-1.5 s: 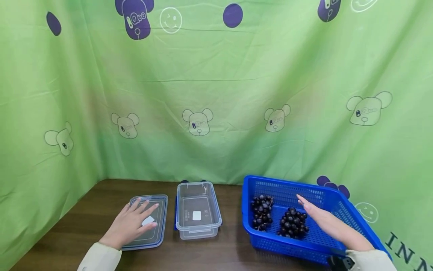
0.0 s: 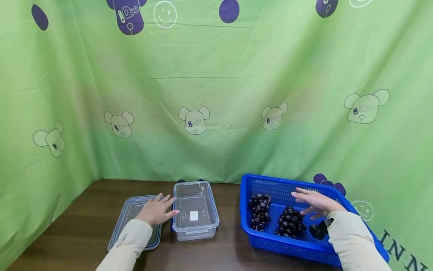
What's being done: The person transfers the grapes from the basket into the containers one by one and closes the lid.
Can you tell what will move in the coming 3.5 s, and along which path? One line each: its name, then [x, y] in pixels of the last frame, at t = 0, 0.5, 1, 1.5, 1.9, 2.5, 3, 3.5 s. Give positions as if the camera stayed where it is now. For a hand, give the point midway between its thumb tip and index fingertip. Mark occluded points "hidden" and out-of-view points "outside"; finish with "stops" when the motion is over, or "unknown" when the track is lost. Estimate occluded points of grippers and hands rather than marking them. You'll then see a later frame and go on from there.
bunch of dark purple grapes: [290, 222] [290, 222] [290, 222] [290, 222] [290, 222] [290, 222] [285, 224] [278, 222]
right hand: [308, 191] [307, 198] [302, 201] [301, 203] [301, 206] [298, 215] [290, 215] [285, 214]

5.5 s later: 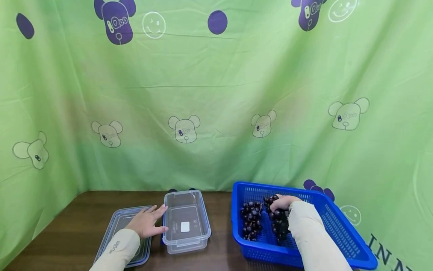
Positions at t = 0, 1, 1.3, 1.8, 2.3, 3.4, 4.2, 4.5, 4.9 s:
bunch of dark purple grapes: [278, 217] [253, 204] [246, 201] [226, 196] [206, 198] [185, 213] [182, 215] stops

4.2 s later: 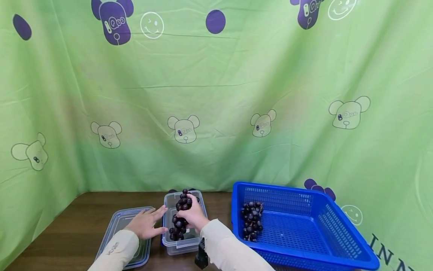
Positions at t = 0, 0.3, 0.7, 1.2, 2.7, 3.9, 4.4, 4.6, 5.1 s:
right hand: [193, 204] [192, 207] [193, 206] [191, 210] [209, 200] [279, 197] [285, 202] [284, 209] [271, 213]

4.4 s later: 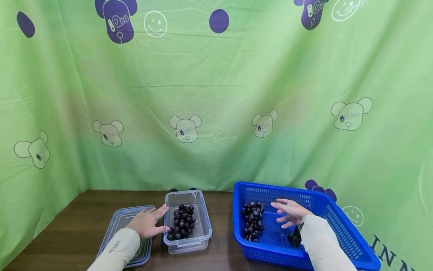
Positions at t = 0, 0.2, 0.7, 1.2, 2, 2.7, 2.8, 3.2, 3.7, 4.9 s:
bunch of dark purple grapes: [253, 221] [253, 221] [253, 221] [253, 221] [251, 221] [249, 220] [250, 219] [253, 215] [256, 208] [249, 190]
right hand: [286, 202] [285, 209] [272, 213] [259, 212] [255, 210] [257, 211] [258, 210] [260, 208] [262, 197] [255, 182]

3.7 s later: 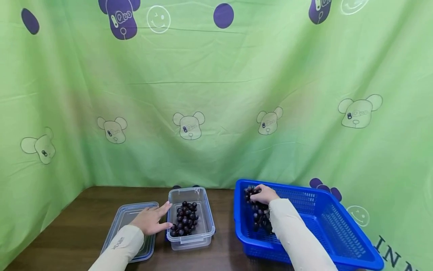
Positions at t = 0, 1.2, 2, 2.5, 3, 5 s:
bunch of dark purple grapes: [259, 209] [251, 190] [216, 194] [202, 200] [195, 209] [196, 217]
right hand: [265, 195] [259, 180] [225, 182] [213, 188] [208, 200] [218, 210]

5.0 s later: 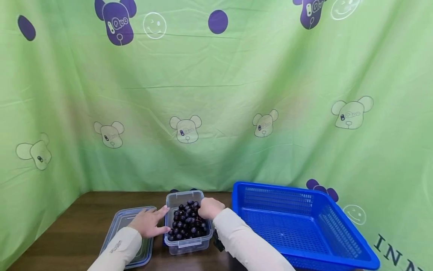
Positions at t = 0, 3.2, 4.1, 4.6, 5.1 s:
clear plastic lid with blue rim: [128, 236] [132, 224] [161, 215] [180, 204] [187, 197]
right hand: [215, 212] [171, 232] [200, 226] [218, 210] [219, 192]

